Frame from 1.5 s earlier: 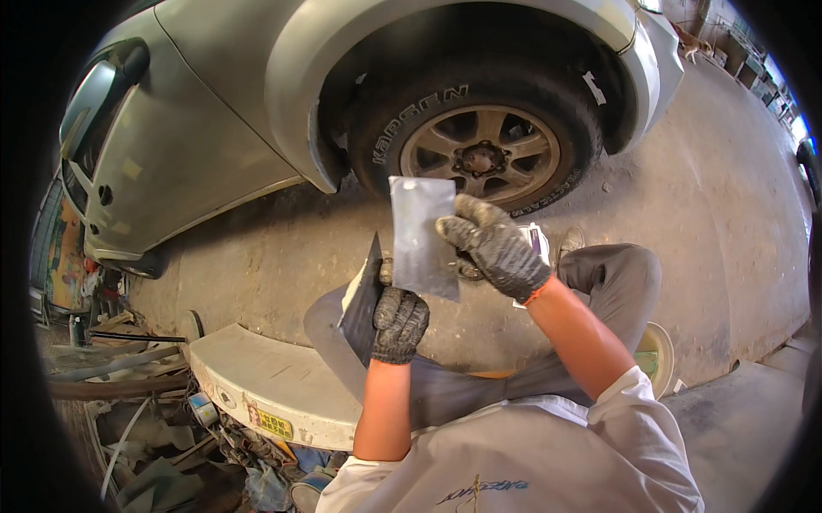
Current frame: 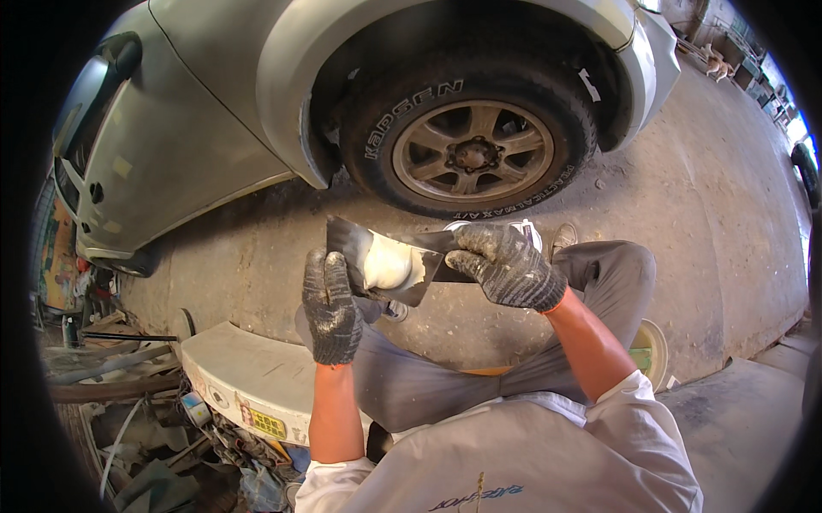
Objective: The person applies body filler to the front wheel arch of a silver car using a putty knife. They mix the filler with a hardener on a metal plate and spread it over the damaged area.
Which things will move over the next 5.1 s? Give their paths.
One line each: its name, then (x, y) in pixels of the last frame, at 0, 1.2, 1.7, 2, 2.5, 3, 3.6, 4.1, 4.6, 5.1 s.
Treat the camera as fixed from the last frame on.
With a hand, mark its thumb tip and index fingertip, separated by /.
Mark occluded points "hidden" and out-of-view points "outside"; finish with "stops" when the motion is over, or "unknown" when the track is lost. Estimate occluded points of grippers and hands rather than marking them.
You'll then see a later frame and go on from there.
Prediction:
metal mixing plate: (383, 262) (373, 250) (388, 256) (393, 254) (399, 282) (397, 247) (406, 254) (377, 247) (386, 241) (411, 274)
flat metal putty spreader: (444, 253) (473, 233) (437, 273) (432, 258) (425, 243) (431, 267) (426, 241) (459, 215) (432, 251) (435, 205)
left hand: (336, 264)/(331, 253) (344, 270)/(327, 254) (372, 283)/(367, 257) (395, 297)/(390, 269) (354, 277)/(362, 272) (376, 268)/(366, 257) (376, 258)/(379, 251) (354, 271)/(341, 255) (392, 273)/(382, 262) (362, 273)/(371, 270)
right hand: (453, 258)/(451, 237) (484, 237)/(483, 229) (446, 269)/(456, 260) (445, 248)/(457, 227) (451, 248)/(451, 237) (465, 275)/(432, 252) (476, 261)/(442, 233) (488, 234)/(479, 205) (444, 238)/(451, 251) (450, 213)/(455, 203)

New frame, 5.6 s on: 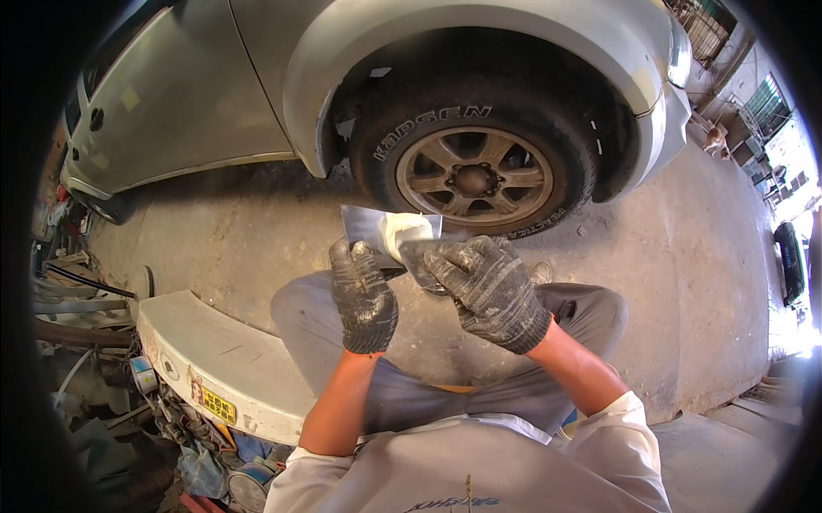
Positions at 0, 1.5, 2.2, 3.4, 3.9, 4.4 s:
metal mixing plate: (388, 237) (393, 245) (392, 253) (391, 251) (391, 242) (404, 272)
flat metal putty spreader: (423, 262) (431, 249) (431, 229) (448, 231) (430, 263) (448, 214)
left hand: (364, 251)/(367, 247) (390, 278)/(392, 269) (359, 265)/(354, 249) (350, 257)/(342, 240) (383, 268)/(377, 254) (354, 261)/(364, 258)
right hand: (464, 282)/(441, 253) (449, 240)/(450, 240) (473, 270)/(449, 239) (484, 259)/(469, 224) (451, 255)/(451, 262) (464, 231)/(465, 218)

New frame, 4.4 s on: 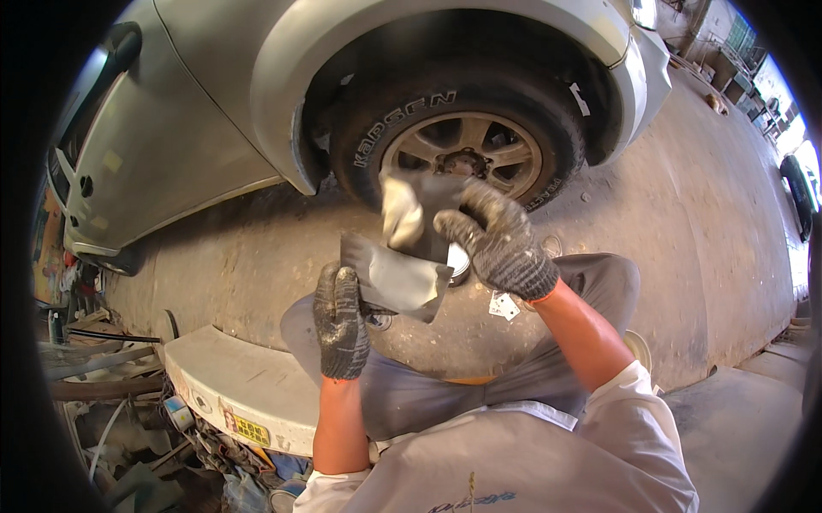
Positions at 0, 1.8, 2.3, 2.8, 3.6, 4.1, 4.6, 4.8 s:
metal mixing plate: (394, 277) (344, 254) (375, 264) (378, 275) (377, 248) (382, 259) (353, 256) (362, 259)
flat metal putty spreader: (421, 214) (433, 239) (412, 243) (417, 255) (400, 243) (417, 240) (431, 251) (416, 262)
left hand: (343, 277)/(353, 271) (319, 281)/(307, 269) (378, 299)/(377, 273) (330, 274)/(337, 269) (358, 263)/(358, 259) (343, 281)/(337, 254) (326, 279)/(324, 269) (360, 282)/(348, 264)
right hand: (440, 228)/(440, 214) (452, 231)/(451, 232) (427, 227)/(433, 223) (441, 266)/(436, 242) (446, 277)/(424, 240) (457, 267)/(430, 232) (446, 248)/(449, 247) (430, 256)/(431, 247)

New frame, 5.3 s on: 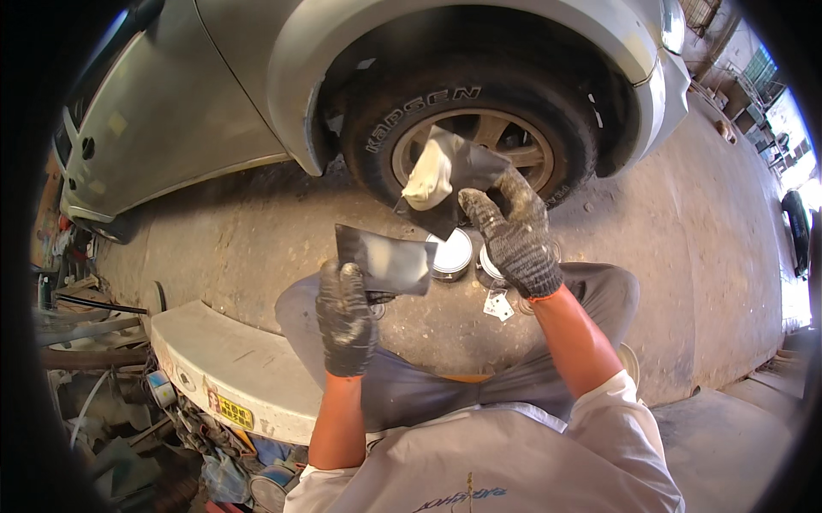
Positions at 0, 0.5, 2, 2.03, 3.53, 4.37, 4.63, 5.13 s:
metal mixing plate: (384, 262) (379, 245) (361, 243) (364, 244) (395, 258) (362, 301) (346, 281) (325, 253)
flat metal putty spreader: (447, 181) (418, 237) (442, 254) (437, 258) (439, 225) (397, 264) (394, 291) (424, 250)
left hand: (361, 273)/(359, 265) (358, 262)/(340, 243) (334, 272)/(313, 257) (342, 274)/(322, 258) (353, 262)/(363, 257) (411, 285)/(397, 252) (380, 270)/(395, 259) (339, 255)/(327, 233)
right hand: (456, 197)/(462, 192) (463, 265)/(434, 233) (467, 242)/(466, 245) (462, 245)/(462, 249) (466, 242)/(468, 223) (412, 245)/(407, 250) (406, 272)/(400, 278) (438, 240)/(431, 229)

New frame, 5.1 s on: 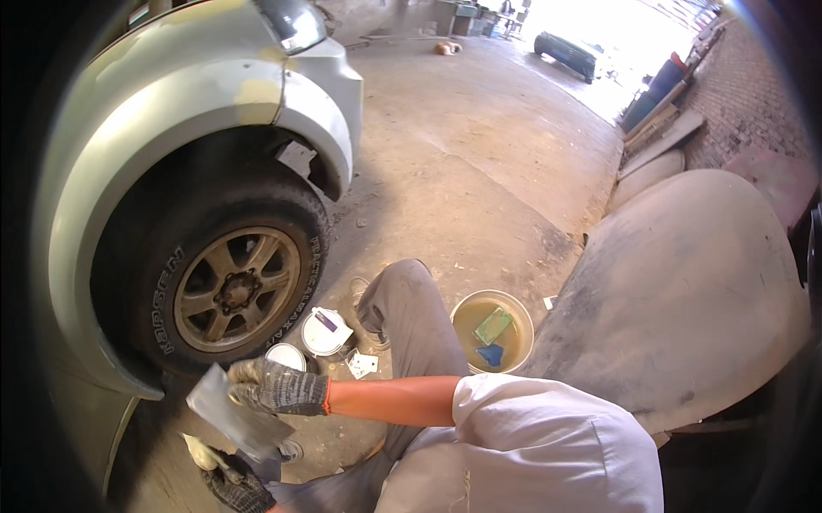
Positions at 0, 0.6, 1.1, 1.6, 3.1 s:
metal mixing plate: (209, 458) (235, 429) (246, 436) (249, 435) (227, 422)
flat metal putty spreader: (238, 413) (260, 401) (246, 397) (258, 395) (308, 351)
left hand: (217, 452)/(197, 443) (216, 459)/(201, 448) (219, 453)/(222, 446) (219, 453)/(219, 447) (214, 444)/(213, 436)
right hand: (236, 399)/(229, 394) (279, 404)/(261, 389) (259, 389)/(254, 378) (266, 379)/(261, 367) (306, 348)/(306, 344)

